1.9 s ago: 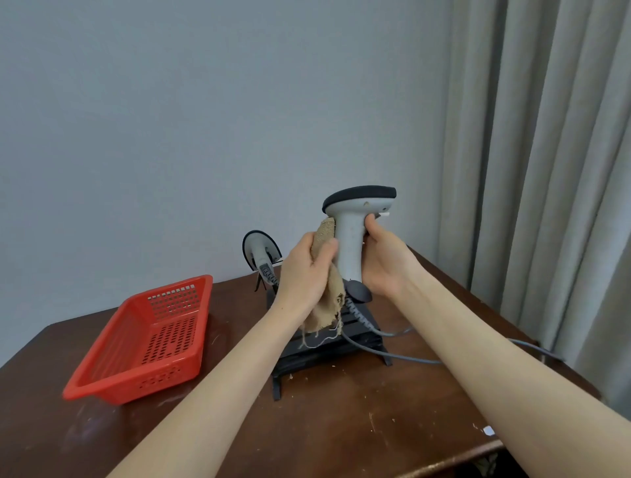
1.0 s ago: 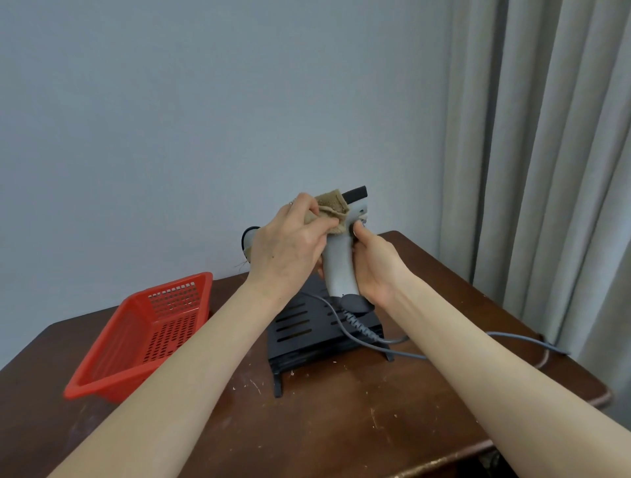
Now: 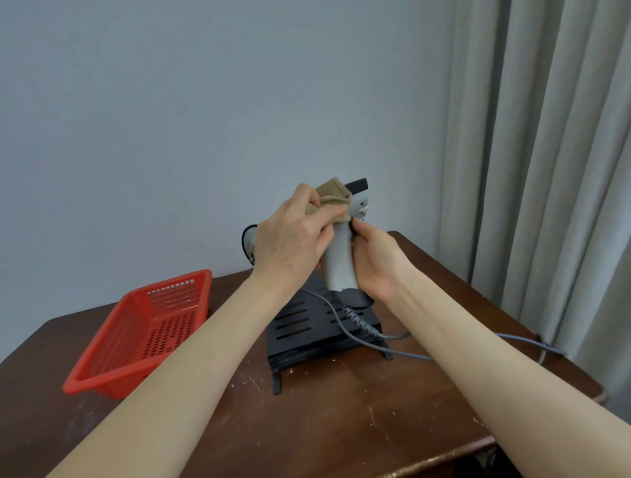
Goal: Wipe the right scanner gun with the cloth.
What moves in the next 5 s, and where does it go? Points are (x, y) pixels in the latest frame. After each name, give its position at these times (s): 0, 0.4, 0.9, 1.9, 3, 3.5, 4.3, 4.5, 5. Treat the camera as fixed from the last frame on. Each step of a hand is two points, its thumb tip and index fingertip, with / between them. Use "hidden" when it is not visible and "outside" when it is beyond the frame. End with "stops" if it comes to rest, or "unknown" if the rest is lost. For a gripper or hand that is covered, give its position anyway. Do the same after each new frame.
tan cloth: (331, 198) (334, 189) (338, 245) (338, 254) (332, 231) (336, 223) (339, 263) (338, 293) (349, 255)
left hand: (325, 219)/(339, 210) (330, 209)/(344, 196) (339, 251)/(354, 240) (343, 257)/(352, 244) (338, 233)/(344, 218) (340, 231)/(340, 217) (344, 266)/(352, 251) (353, 293)/(365, 284) (350, 256)/(357, 241)
right hand: (348, 221)/(321, 222) (343, 220)/(318, 221) (350, 222)/(322, 229) (354, 223)/(326, 229) (354, 219)/(326, 223) (347, 219)/(322, 219) (353, 226)/(327, 234) (355, 226)/(328, 236) (359, 214)/(326, 228)

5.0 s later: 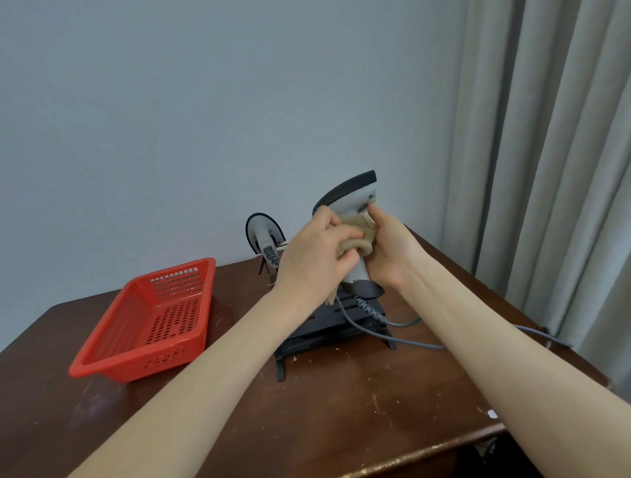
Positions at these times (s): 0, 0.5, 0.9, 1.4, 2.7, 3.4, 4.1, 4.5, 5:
grey corded barcode scanner gun: (352, 222) (343, 218) (348, 231) (354, 229) (355, 222) (381, 214) (382, 206) (386, 202) (392, 198)
tan cloth: (355, 243) (358, 244) (344, 229) (308, 242) (317, 243) (379, 219) (392, 245) (361, 217) (375, 263)
left hand: (356, 244)/(363, 229) (356, 247)/(360, 234) (343, 233)/(349, 220) (295, 207)/(300, 195) (305, 214)/(312, 215) (377, 229)/(384, 209) (390, 248)/(396, 231) (365, 215)/(361, 204) (376, 236)/(381, 228)
right hand: (365, 203)/(331, 217) (366, 199)/(328, 220) (368, 191)/(319, 217) (353, 188)/(328, 226) (332, 232)/(351, 210) (374, 196)/(358, 208) (389, 188)/(366, 219) (391, 191)/(367, 218) (400, 192)/(375, 208)

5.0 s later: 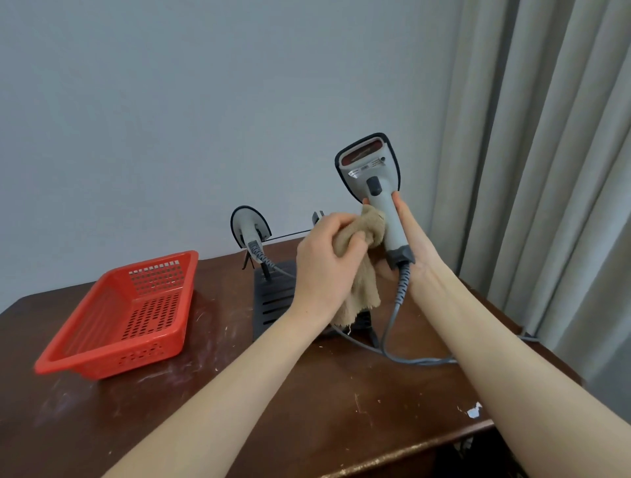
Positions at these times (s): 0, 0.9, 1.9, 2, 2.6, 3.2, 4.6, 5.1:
grey corded barcode scanner gun: (381, 195) (374, 215) (366, 222) (368, 217) (365, 217) (360, 211) (383, 218) (378, 219)
tan cloth: (361, 261) (364, 228) (347, 287) (351, 282) (370, 272) (378, 247) (364, 227) (383, 241)
left hand: (363, 234)/(368, 225) (368, 224)/(370, 214) (374, 258)/(390, 254) (374, 253)/(392, 247) (364, 260)/(385, 269) (373, 250)/(388, 248) (355, 225)/(371, 198) (379, 242)/(396, 223)
right hand: (389, 190)/(363, 205) (369, 207)/(354, 224) (372, 212)/(348, 227) (372, 208)/(349, 225) (365, 200)/(344, 229) (376, 208)/(360, 232) (377, 203)/(356, 236) unknown

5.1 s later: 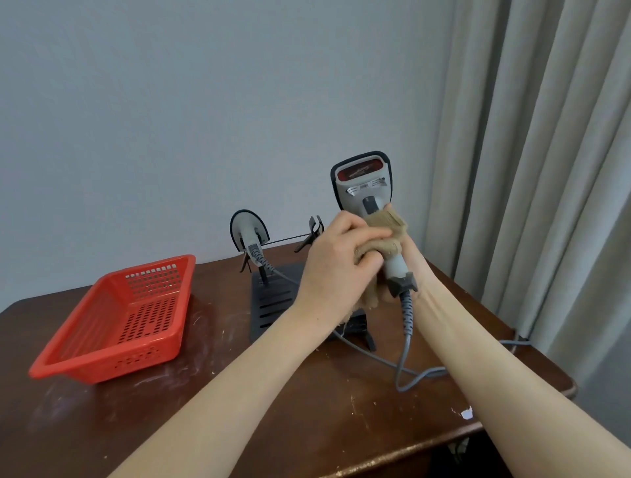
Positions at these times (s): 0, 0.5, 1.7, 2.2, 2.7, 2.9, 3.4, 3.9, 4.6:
grey corded barcode scanner gun: (373, 223) (369, 224) (364, 233) (371, 233) (372, 235) (371, 233) (374, 232) (372, 238) (381, 232)
tan cloth: (378, 245) (357, 259) (340, 179) (329, 186) (333, 186) (341, 179) (339, 185) (335, 195) (298, 230)
left hand: (374, 247)/(390, 228) (363, 245)/(380, 248) (328, 195)/(350, 183) (324, 197)/(335, 193) (323, 202)/(331, 196) (331, 193)/(346, 180) (327, 193)/(348, 185) (324, 195)/(339, 199) (286, 182)/(294, 174)

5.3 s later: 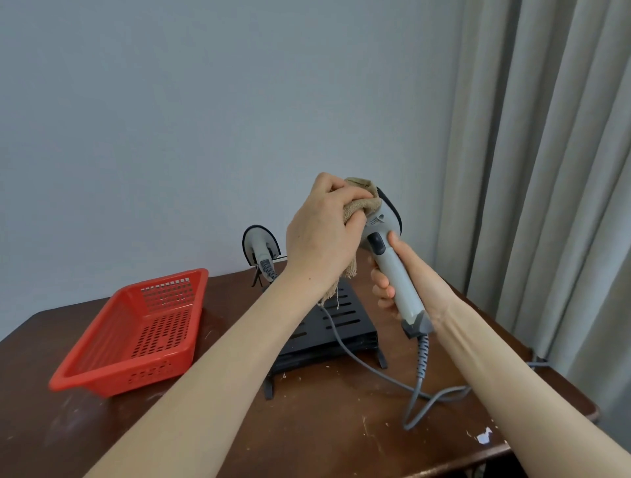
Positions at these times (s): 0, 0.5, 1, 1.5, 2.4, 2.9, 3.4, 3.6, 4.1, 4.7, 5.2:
grey corded barcode scanner gun: (384, 251) (387, 250) (396, 250) (397, 243) (401, 246) (391, 250) (392, 251) (387, 248) (396, 250) (391, 256) (406, 248)
tan cloth: (358, 208) (366, 195) (349, 214) (349, 204) (314, 270) (354, 215) (349, 213) (367, 200) (335, 205) (344, 219) (307, 272)
left hand: (357, 201)/(372, 190) (354, 207)/(371, 192) (339, 210)/(354, 211) (338, 217)/(344, 211) (324, 224)/(337, 231) (354, 218)/(361, 203) (348, 222)/(353, 211) (360, 211)/(372, 189) (326, 210)/(339, 203) (336, 227)/(342, 229) (310, 222)/(329, 231)
right hand: (386, 232)/(375, 269) (390, 231)/(375, 265) (400, 231)/(383, 262) (401, 224)/(384, 255) (407, 227)/(389, 257) (394, 231)/(379, 264) (396, 231)/(381, 264) (390, 229)/(375, 262) (400, 232)/(384, 264) (394, 237)/(381, 271) (409, 232)/(391, 263)

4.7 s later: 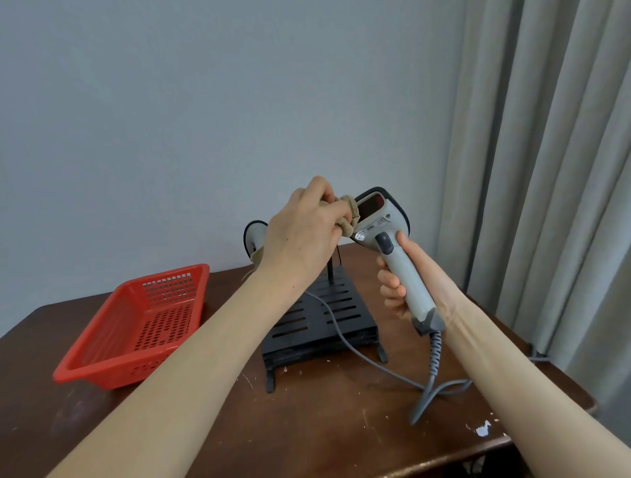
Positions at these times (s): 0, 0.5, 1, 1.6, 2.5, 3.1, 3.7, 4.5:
grey corded barcode scanner gun: (391, 251) (407, 243) (394, 250) (382, 253) (387, 249) stops
tan cloth: (345, 214) (308, 266) (343, 211) (357, 206) (339, 214) (352, 203) (346, 212) (353, 211)
left hand: (337, 222)/(342, 223) (311, 217)/(329, 226) (333, 218)/(331, 210) (360, 200)/(357, 196) (334, 208)/(335, 210) (363, 200)/(367, 200) (350, 205)/(343, 206) (358, 206)/(355, 200)
right hand: (395, 232)/(381, 266) (410, 227)/(392, 258) (397, 234)/(381, 265) (383, 235)/(371, 271) (388, 231)/(374, 264) (383, 231)/(371, 267) (384, 232)/(372, 268) (389, 232)/(377, 266)

